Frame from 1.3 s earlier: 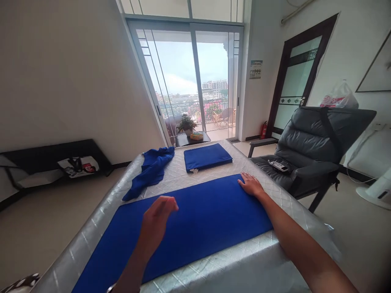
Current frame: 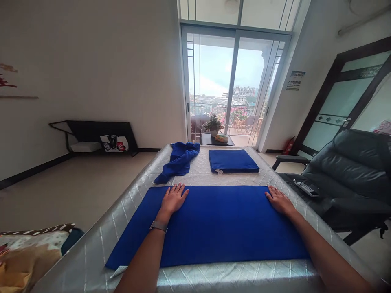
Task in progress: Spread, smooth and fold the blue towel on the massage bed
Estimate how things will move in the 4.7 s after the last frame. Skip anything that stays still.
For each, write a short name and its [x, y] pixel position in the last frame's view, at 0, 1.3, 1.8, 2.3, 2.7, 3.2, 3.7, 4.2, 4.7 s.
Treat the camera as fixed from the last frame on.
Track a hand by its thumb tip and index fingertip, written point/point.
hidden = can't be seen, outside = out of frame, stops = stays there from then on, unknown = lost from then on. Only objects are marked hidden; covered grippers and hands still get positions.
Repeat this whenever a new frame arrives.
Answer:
left hand: [187, 191]/[184, 184] [186, 192]/[184, 184] [159, 193]/[160, 186] [161, 194]/[158, 187] [193, 191]/[190, 186] [220, 196]/[217, 188] [171, 193]/[164, 187] [160, 193]/[154, 188] [201, 204]/[199, 196]
right hand: [266, 193]/[269, 186] [263, 192]/[266, 186] [262, 192]/[265, 186] [263, 192]/[266, 185] [230, 193]/[229, 184] [217, 199]/[215, 188] [260, 193]/[263, 186] [265, 192]/[268, 186] [231, 205]/[229, 193]

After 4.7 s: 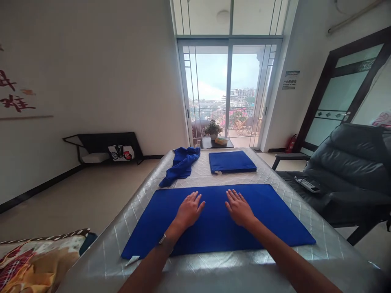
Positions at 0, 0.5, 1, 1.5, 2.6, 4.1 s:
left hand: [202, 204]/[200, 197] [219, 214]/[216, 202] [161, 230]/[164, 217] [165, 227]/[165, 214] [138, 247]/[149, 236] [153, 220]/[149, 209]
right hand: [229, 203]/[228, 193] [216, 212]/[216, 201] [263, 217]/[262, 205] [265, 216]/[263, 204] [290, 221]/[289, 209] [275, 205]/[277, 196]

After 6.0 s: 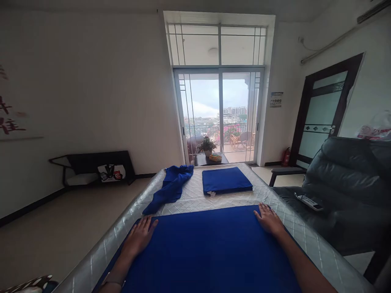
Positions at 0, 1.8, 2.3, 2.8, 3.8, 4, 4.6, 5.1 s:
blue towel: [206, 247] [213, 245] [214, 248] [215, 248] [209, 251] [209, 252] [210, 253] [205, 255]
right hand: [255, 211]/[259, 204] [275, 214]/[271, 199] unknown

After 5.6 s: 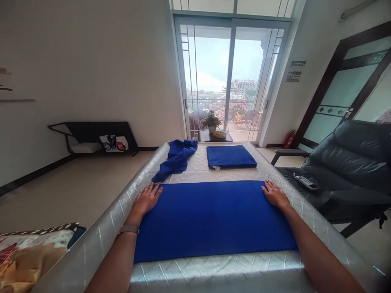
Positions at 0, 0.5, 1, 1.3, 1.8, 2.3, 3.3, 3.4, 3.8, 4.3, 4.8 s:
left hand: [160, 190]/[158, 183] [162, 189]/[159, 183] [161, 190]/[159, 183] [160, 191]/[158, 184] [159, 190]/[157, 184] [159, 190]/[157, 184] [217, 203]/[213, 192] [216, 203]/[212, 192] [162, 215]/[163, 204] [149, 217]/[148, 204] [158, 214]/[153, 201]

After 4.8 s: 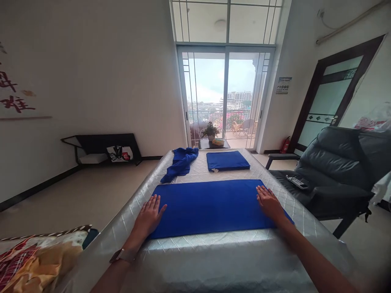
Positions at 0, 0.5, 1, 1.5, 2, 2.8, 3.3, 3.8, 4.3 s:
left hand: [167, 207]/[162, 198] [215, 214]/[213, 203] [201, 218]/[198, 206] [156, 227]/[154, 215] [156, 225]/[151, 213] [158, 222]/[152, 212] [155, 225]/[155, 216] [156, 222]/[149, 211] [213, 209]/[213, 199]
right hand: [257, 197]/[254, 189] [212, 213]/[211, 202] [225, 212]/[226, 201] [269, 209]/[268, 199] [271, 208]/[269, 200] [269, 208]/[268, 199] [269, 208]/[267, 199] [271, 207]/[269, 199] [213, 208]/[211, 198]

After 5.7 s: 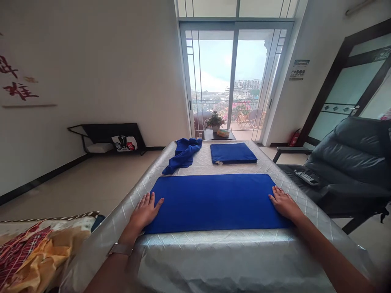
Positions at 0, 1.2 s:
left hand: [162, 200]/[151, 193] [219, 183]/[214, 178]
right hand: [270, 196]/[273, 188] [215, 185]/[215, 177]

